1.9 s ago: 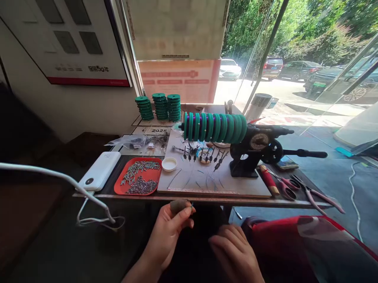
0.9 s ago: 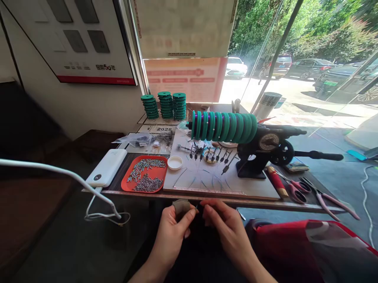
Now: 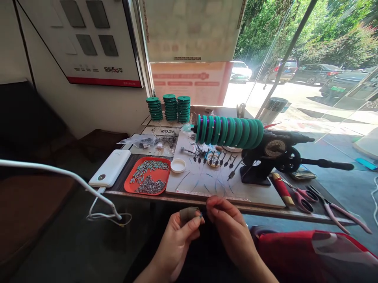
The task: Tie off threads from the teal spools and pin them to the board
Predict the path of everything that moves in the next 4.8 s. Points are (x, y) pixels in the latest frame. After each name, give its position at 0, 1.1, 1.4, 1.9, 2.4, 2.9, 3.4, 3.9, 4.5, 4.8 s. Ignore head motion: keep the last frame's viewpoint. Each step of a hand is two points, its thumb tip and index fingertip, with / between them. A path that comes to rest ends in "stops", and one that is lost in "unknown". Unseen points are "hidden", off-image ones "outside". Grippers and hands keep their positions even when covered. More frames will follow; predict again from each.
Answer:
thin thread with small metal fitting: (203, 215) (201, 212) (205, 220) (193, 215) (191, 198) (200, 216) (207, 230) (199, 231) (194, 214) (196, 220)
left hand: (202, 217)/(204, 217) (203, 215)/(204, 216) (206, 220)/(207, 223) (201, 216)/(205, 219) (192, 208)/(198, 202) (200, 215)/(202, 216) (209, 228)/(209, 226) (200, 221)/(204, 225) (193, 214)/(196, 215) (197, 220)/(194, 218)
right hand: (213, 209)/(211, 205) (213, 212)/(214, 212) (211, 221)/(206, 216) (194, 219)/(197, 222) (193, 193)/(193, 197) (209, 203)/(205, 204) (213, 234)/(206, 236) (203, 248)/(199, 264) (190, 197)/(188, 202) (202, 235)/(196, 231)

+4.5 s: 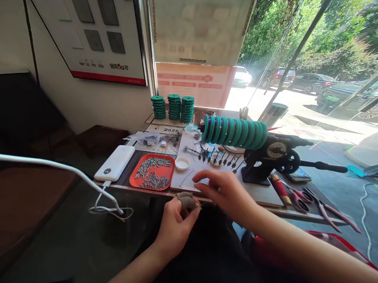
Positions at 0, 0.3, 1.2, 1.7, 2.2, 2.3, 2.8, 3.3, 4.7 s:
thin thread with small metal fitting: (200, 207) (203, 212) (198, 207) (189, 190) (199, 206) (197, 207) (198, 205) (199, 208) (186, 193)
left hand: (199, 207)/(202, 208) (204, 212)/(200, 211) (200, 207)/(196, 207) (191, 207)/(200, 204) (200, 207)/(198, 207) (197, 207)/(199, 209) (199, 205)/(198, 204) (199, 208)/(195, 207) (191, 206)/(196, 202)
right hand: (198, 190)/(196, 194) (208, 226)/(201, 223) (206, 222)/(199, 221) (184, 182)/(186, 190) (206, 233)/(197, 232) (201, 228)/(195, 237) (203, 211)/(196, 209) (205, 223)/(196, 217) (186, 200)/(192, 207)

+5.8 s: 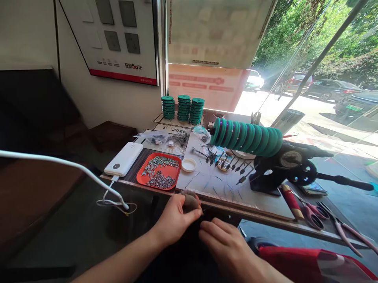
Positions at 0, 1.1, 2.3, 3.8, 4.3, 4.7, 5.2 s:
thin thread with small metal fitting: (203, 214) (197, 207) (207, 223) (219, 232) (221, 230) (219, 231) (214, 231)
left hand: (204, 211)/(202, 215) (198, 206)/(202, 210) (209, 222)/(206, 228) (223, 236)/(219, 235) (221, 232)/(218, 234) (208, 243)/(217, 235) (213, 241)/(216, 232)
right hand: (208, 234)/(199, 241) (200, 222)/(198, 233) (205, 244)/(208, 257) (235, 245)/(220, 233) (226, 229)/(223, 229) (223, 225)/(221, 232) (216, 229)/(214, 232)

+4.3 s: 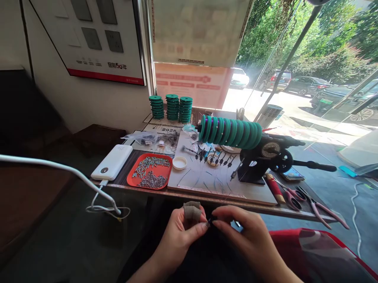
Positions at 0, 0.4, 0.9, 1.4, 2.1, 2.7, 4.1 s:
thin thread with small metal fitting: (210, 222) (208, 224) (204, 225) (204, 220) (213, 218) (209, 210) (197, 160)
left hand: (210, 225)/(207, 227) (199, 237)/(206, 228) (203, 234)/(205, 226) (208, 224)/(206, 220) (210, 217)/(212, 220) (211, 207)/(208, 213) (201, 160)/(197, 163)
right hand: (214, 222)/(212, 222) (211, 218)/(211, 225) (206, 223)/(204, 226) (204, 233)/(200, 235) (229, 206)/(231, 214) (216, 212)/(211, 210) (183, 188)/(177, 185)

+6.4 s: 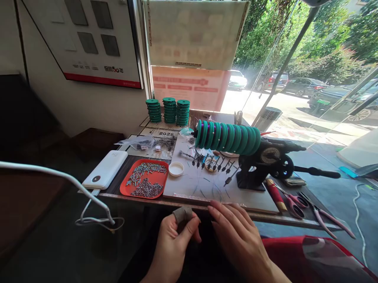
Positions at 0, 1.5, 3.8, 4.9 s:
red and yellow tube: (276, 196) (276, 196) hidden (204, 191)
thin thread with small metal fitting: (198, 222) (205, 246) (201, 245) hidden
left hand: (200, 216)/(199, 233) (206, 266)/(208, 266) (203, 270)/(195, 270) (216, 234)/(219, 221)
right hand: (221, 222)/(209, 213) (323, 211)/(322, 211) unknown

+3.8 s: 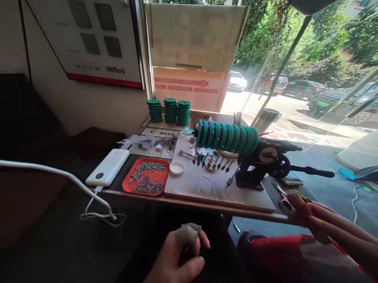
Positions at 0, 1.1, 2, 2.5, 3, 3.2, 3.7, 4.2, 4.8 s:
pink-handled scissors: (283, 199) (283, 199) (283, 197) (287, 231) (215, 240) (215, 240) (216, 239) stops
red and yellow tube: hidden (204, 188) (270, 194) stops
thin thread with small metal fitting: (200, 238) hidden (188, 222) (195, 233) (191, 229) (190, 226) (190, 225) (188, 235) (188, 234)
left hand: (202, 261)/(194, 261) (214, 229)/(218, 216) (191, 213)/(191, 208) (196, 223)/(195, 225) (191, 226)/(192, 226) (190, 227)/(192, 227) (189, 228)/(192, 227) (190, 225)/(190, 229) (191, 223)/(190, 229)

